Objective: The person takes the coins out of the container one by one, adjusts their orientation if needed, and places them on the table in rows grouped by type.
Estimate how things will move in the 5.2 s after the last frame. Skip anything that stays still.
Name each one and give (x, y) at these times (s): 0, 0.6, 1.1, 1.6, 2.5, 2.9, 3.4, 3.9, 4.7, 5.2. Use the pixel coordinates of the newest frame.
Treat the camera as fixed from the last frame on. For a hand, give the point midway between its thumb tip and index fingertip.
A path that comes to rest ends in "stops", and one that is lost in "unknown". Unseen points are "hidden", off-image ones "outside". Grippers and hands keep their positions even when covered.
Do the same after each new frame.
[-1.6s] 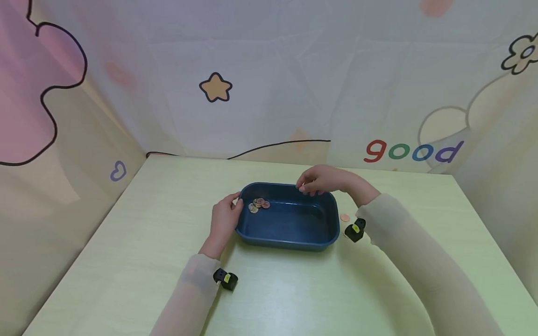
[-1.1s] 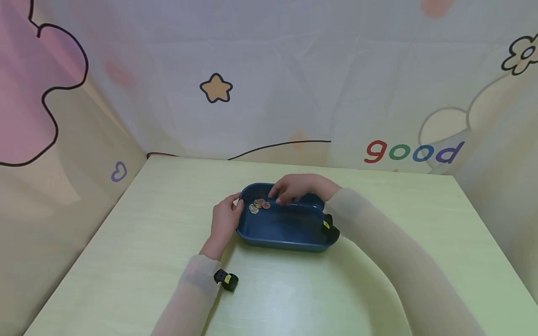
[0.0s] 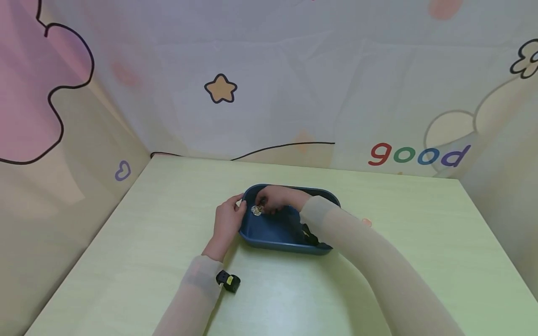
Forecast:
gold coin: (256, 211) (255, 215) (256, 221) (259, 221) (266, 207) (284, 209) (317, 217) (340, 222) (366, 234) (372, 238)
right hand: (263, 206) (260, 212) (260, 217) (263, 214) (270, 200) (286, 202) (318, 210) (338, 217) (363, 228) (370, 230)

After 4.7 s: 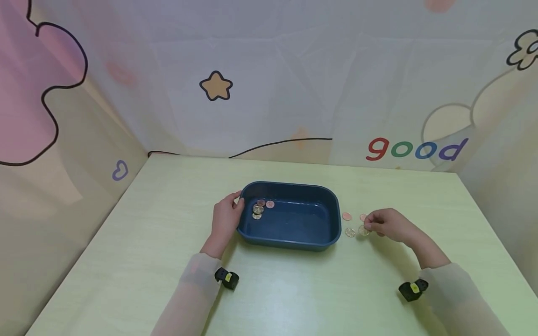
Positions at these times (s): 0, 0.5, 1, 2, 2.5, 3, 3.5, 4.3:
right hand: (361, 224) (368, 226) (368, 226) (367, 227) (367, 227) (367, 214) (359, 191) (318, 183)

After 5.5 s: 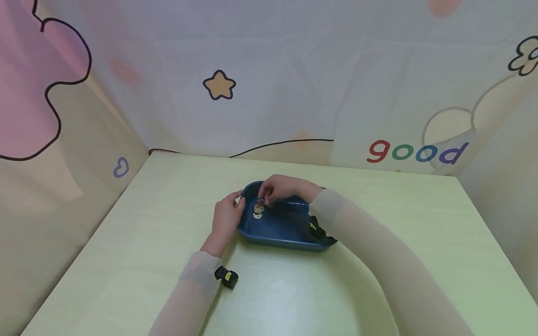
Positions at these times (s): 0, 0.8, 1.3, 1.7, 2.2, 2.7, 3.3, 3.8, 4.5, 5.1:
gold coin: (258, 209) (257, 210) (261, 217) (260, 218) (262, 218) (264, 218) (264, 207) (282, 198) (330, 201) (362, 221)
right hand: (266, 199) (262, 206) (263, 207) (263, 211) (263, 214) (265, 211) (268, 201) (286, 194) (330, 197) (358, 214)

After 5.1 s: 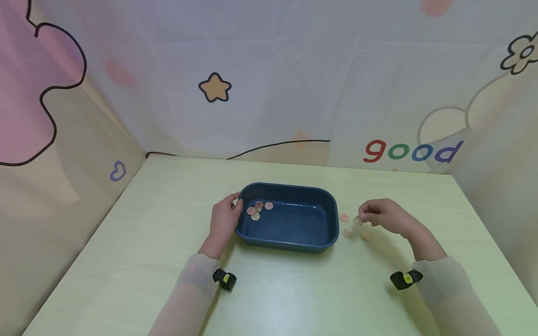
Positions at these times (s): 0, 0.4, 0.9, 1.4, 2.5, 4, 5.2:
gold coin: (359, 220) (373, 228) (386, 234) stops
right hand: (355, 214) (369, 221) (380, 226) (382, 228) (383, 228) (385, 211) (317, 190)

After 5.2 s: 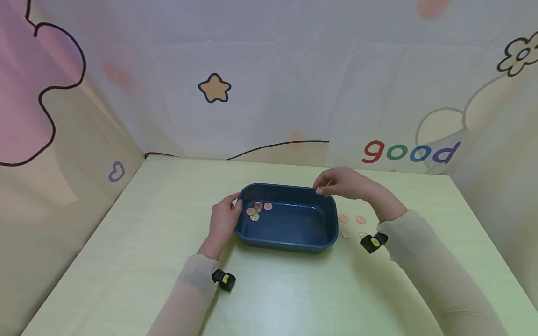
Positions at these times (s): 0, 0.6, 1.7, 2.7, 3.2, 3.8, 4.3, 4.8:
copper coin: (268, 206) (268, 206) (266, 211) (264, 215) (267, 202) (305, 197) (355, 205) (373, 213)
right hand: (316, 190) (285, 195) (269, 208) (269, 208) (271, 197) (308, 192) (353, 199) (370, 207)

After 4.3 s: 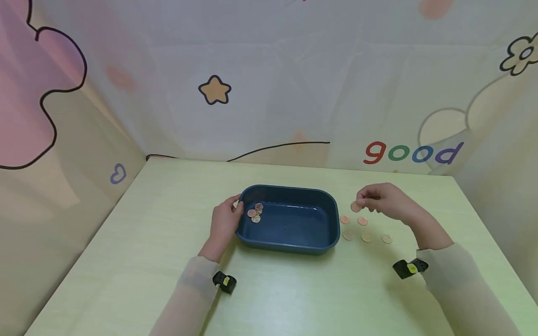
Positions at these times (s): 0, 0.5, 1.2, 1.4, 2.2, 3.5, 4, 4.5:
copper coin: (356, 206) (375, 214) (382, 221) stops
right hand: (354, 201) (372, 209) (378, 214) (380, 215) (380, 216) (379, 216) (380, 213) (379, 201)

